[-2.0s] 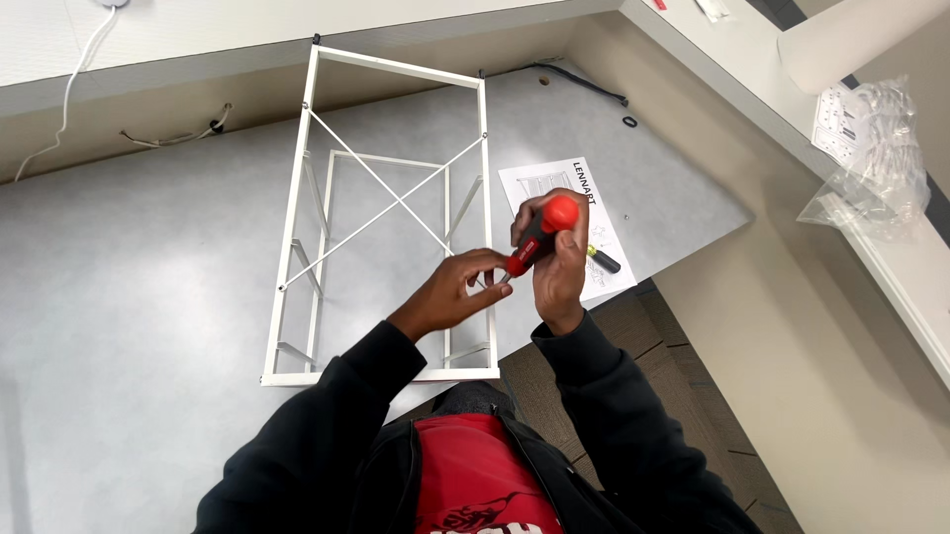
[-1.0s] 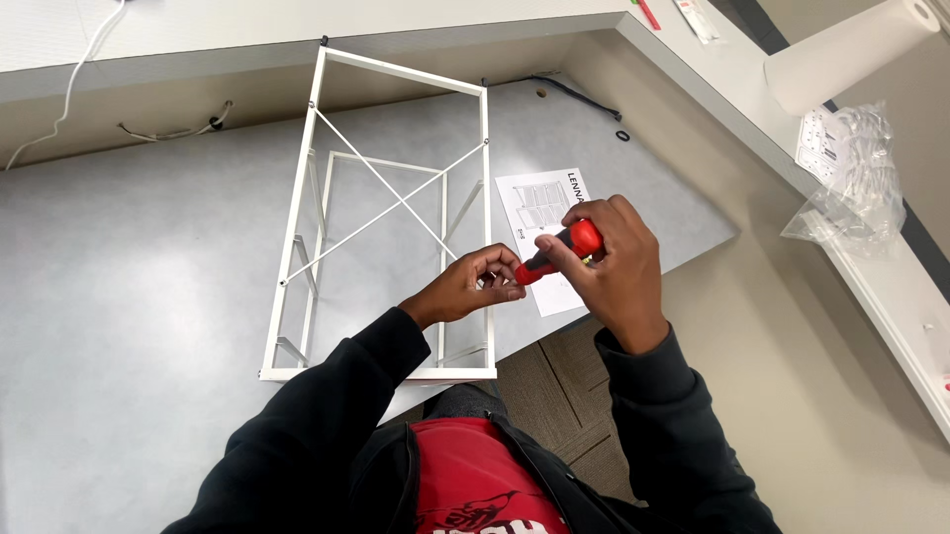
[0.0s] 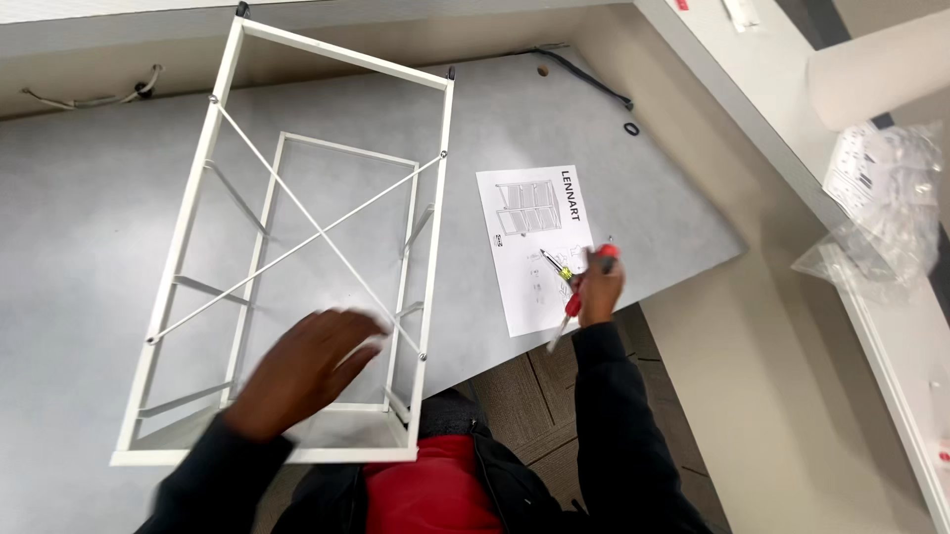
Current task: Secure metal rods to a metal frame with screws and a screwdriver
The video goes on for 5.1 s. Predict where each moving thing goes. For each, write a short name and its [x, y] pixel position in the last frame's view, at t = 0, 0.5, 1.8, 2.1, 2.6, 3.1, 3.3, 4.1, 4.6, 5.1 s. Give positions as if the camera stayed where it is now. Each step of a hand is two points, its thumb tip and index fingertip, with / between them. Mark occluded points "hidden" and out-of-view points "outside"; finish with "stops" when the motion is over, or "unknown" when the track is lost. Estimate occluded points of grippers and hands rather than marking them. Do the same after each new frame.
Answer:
white metal frame with cross rods: [304, 252] [282, 267] [355, 229] stops
red and black screwdriver: [583, 291] [520, 237] [424, 413] [366, 436] [405, 518] [353, 371] [282, 339] [236, 305] [263, 287] [234, 306]
small silver screw: hidden hidden hidden [268, 430] [231, 433] [197, 393] [208, 367] [214, 374] hidden hidden
left hand: [374, 352]/[385, 332] [325, 485]/[316, 467] [382, 395]/[392, 388] [305, 401]/[311, 389] [273, 393]/[291, 376] [258, 354]/[269, 334] [260, 335]/[274, 325] [264, 342]/[269, 332] [267, 329]/[270, 294] [239, 292]/[293, 300]
right hand: [608, 245]/[600, 253] [510, 244]/[518, 241] [386, 412]/[383, 403] [321, 426]/[309, 428] [430, 531]/[453, 519] [368, 348]/[396, 332] [258, 308]/[292, 301] [181, 293]/[208, 262] [197, 296]/[270, 257] [176, 344]/[168, 251]

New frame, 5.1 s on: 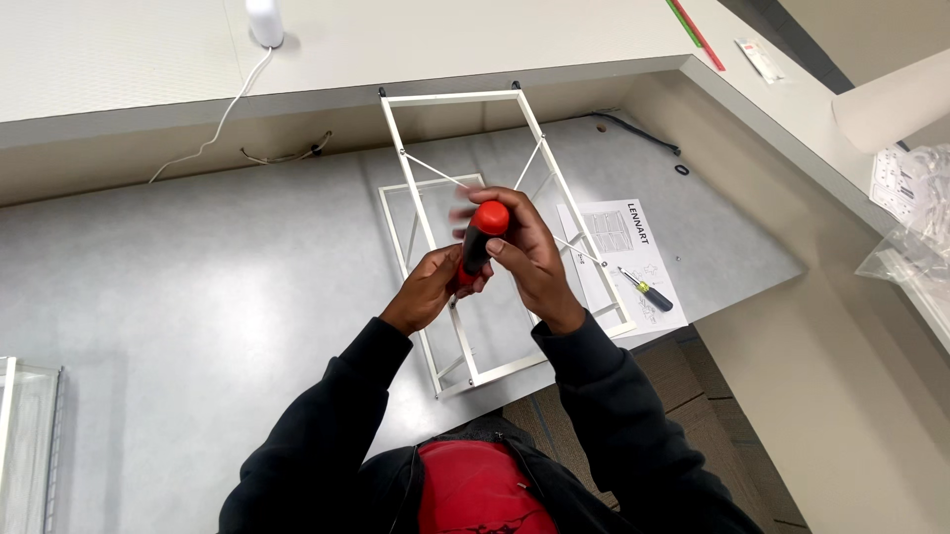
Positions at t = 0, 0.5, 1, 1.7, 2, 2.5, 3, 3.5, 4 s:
red and black screwdriver: [479, 245] [489, 239] [477, 251] [463, 246] [487, 244] [478, 235] [479, 250] [480, 244] [528, 259]
left hand: [461, 249]/[490, 260] [480, 273]/[486, 248] [462, 241]/[485, 251] [441, 241]/[474, 218] [476, 278]/[488, 230] [482, 264]/[480, 228] [463, 235]/[495, 256] [470, 269]/[488, 254] [460, 260]/[488, 258]
right hand: [489, 240]/[474, 192] [472, 243]/[489, 188] [474, 257]/[460, 201] [488, 237]/[471, 194] [469, 239]/[472, 195] [462, 240]/[474, 203] [480, 245]/[463, 193] [484, 250]/[481, 187] [517, 277]/[526, 225]

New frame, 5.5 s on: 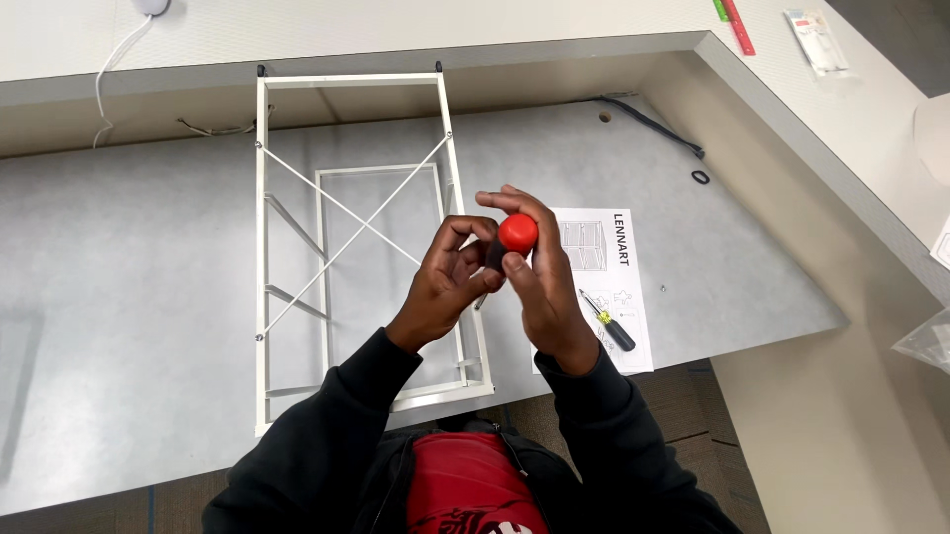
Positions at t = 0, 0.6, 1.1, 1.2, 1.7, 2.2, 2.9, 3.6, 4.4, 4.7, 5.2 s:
white metal frame with cross rods: [365, 245] [365, 245] [365, 245] [365, 245] [365, 245] [365, 245] [365, 245] [365, 245] [346, 279] [320, 308] [286, 275]
red and black screwdriver: [506, 248] [505, 245] [514, 256] [505, 266] [495, 252] [511, 248] [499, 251] [525, 264] [589, 280] [590, 283] [595, 299]
small silver screw: [260, 337] [260, 337] [260, 337] [260, 337] [260, 337] [260, 337] [260, 337] [260, 337] [208, 330] [177, 276] [231, 154]
left hand: [504, 277]/[489, 240] [492, 259]/[489, 226] [494, 268]/[517, 245] [493, 256]/[512, 273] [486, 269]/[496, 231] [508, 282]/[503, 235] [467, 247]/[494, 241] [421, 208]/[407, 190] [352, 259]/[363, 250] [335, 287]/[345, 289] [289, 287]/[286, 289]
right hand: [513, 256]/[498, 210] [484, 265]/[508, 203] [476, 256]/[502, 206] [476, 285]/[483, 207] [473, 264]/[484, 214] [472, 257]/[491, 216] [458, 276]/[479, 212] [507, 257]/[522, 204] [619, 253]/[620, 220] [627, 246]/[626, 218] [639, 253]/[632, 230]

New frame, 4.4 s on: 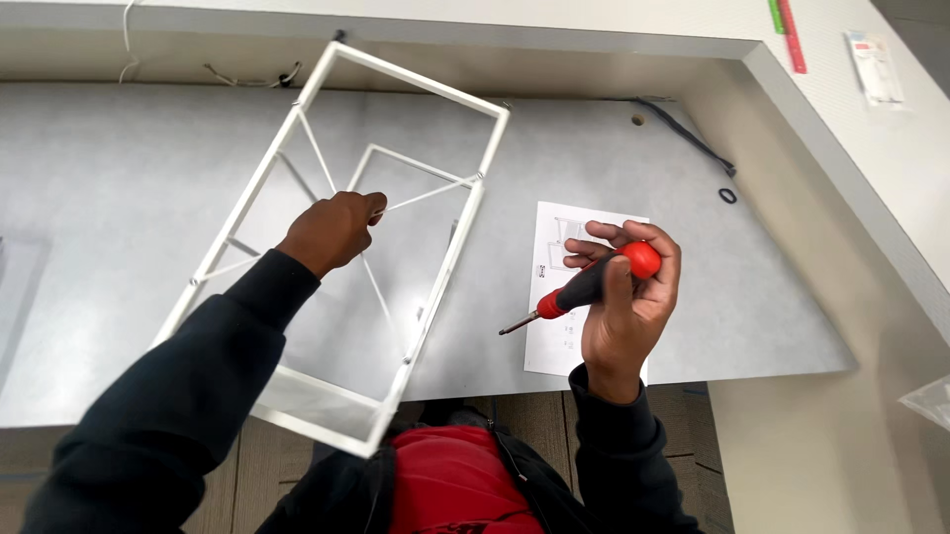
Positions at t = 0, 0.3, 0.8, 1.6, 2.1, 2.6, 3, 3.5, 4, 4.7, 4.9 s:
white metal frame with cross rods: [344, 249] [313, 274] [285, 236] [360, 209] [361, 214] [362, 216] [361, 215] stops
red and black screwdriver: [588, 285] [589, 288] [593, 306] [579, 252] [523, 217] [529, 214] [540, 199] [493, 208] [537, 190] [521, 197] [516, 189]
small silver screw: [194, 280] [168, 221] [240, 104] [430, 86] stops
left hand: [354, 230]/[367, 222] [333, 256]/[342, 259] [288, 248]/[284, 251] [392, 237]/[400, 206] [394, 238]/[405, 210] [396, 237]/[403, 210] [399, 236]/[403, 209] [457, 204]/[469, 166] [528, 226]/[549, 173] [491, 187]/[532, 164] [505, 195]/[516, 152]
right hand: [623, 262]/[631, 227] [634, 256]/[638, 226] [645, 265]/[642, 239] [638, 230]/[639, 205] [533, 196]/[541, 185] [542, 190]/[545, 179] [567, 158]/[568, 151] [467, 201]/[488, 159] [506, 179]/[502, 144] [493, 186]/[497, 151] [503, 169]/[515, 137]

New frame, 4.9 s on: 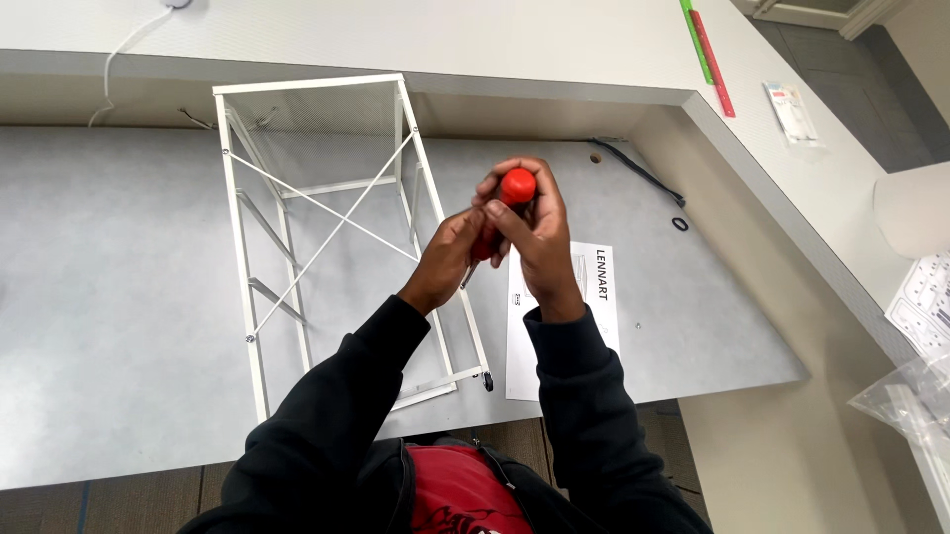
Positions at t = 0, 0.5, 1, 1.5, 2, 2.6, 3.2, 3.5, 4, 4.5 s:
white metal frame with cross rods: [344, 242] [344, 242] [344, 242] [344, 242] [344, 242] [344, 242] [344, 242] [331, 245] [312, 246] [306, 249]
red and black screwdriver: [499, 217] [500, 210] [508, 216] [491, 219] [499, 220] [501, 234] [510, 239] [498, 245] [462, 227] [218, 306]
left hand: [489, 222]/[496, 184] [495, 249]/[492, 207] [482, 228]/[495, 213] [472, 218]/[503, 223] [489, 231]/[500, 200] [475, 231]/[502, 230] [367, 360]/[382, 354] [361, 410]/[372, 416] [287, 450]/[298, 452] [260, 444]/[277, 452]
right hand: [489, 198]/[498, 170] [475, 201]/[481, 178] [479, 206]/[483, 184] [482, 206]/[490, 177] [478, 209]/[489, 187] [481, 218]/[492, 182] [507, 215]/[550, 218] [508, 246]/[514, 211] [476, 251]/[478, 202] [222, 323]/[252, 269]

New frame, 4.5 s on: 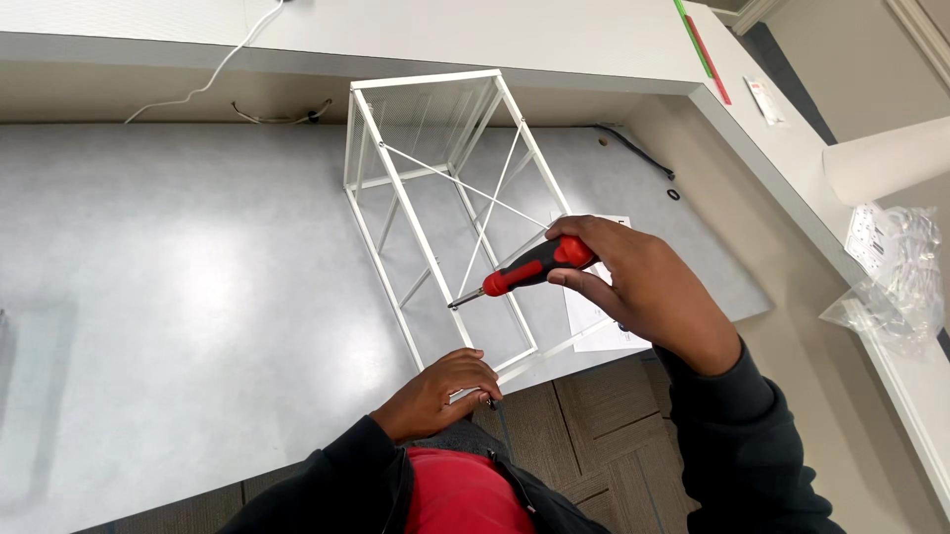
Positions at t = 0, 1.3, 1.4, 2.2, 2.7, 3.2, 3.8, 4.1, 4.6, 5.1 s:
red and black screwdriver: [531, 267] [516, 262] [510, 268] [506, 260] [497, 257] [498, 267] [501, 266] [502, 266] [489, 260] [497, 254]
left hand: [490, 394]/[500, 400] [485, 393]/[495, 402] [484, 391]/[494, 401] [487, 393]/[494, 401] [486, 391]/[492, 398] [485, 389]/[492, 397] [486, 389]/[494, 397] [487, 380]/[495, 385] [496, 288]/[493, 262] [483, 288]/[488, 284]
right hand: [554, 277]/[552, 236] [530, 260]/[538, 225] [530, 272]/[516, 250] [514, 255]/[520, 236] [530, 259]/[490, 247] [502, 257]/[507, 240] [510, 264]/[510, 241] [505, 267]/[509, 240] [513, 265]/[490, 244] [524, 258]/[494, 236]

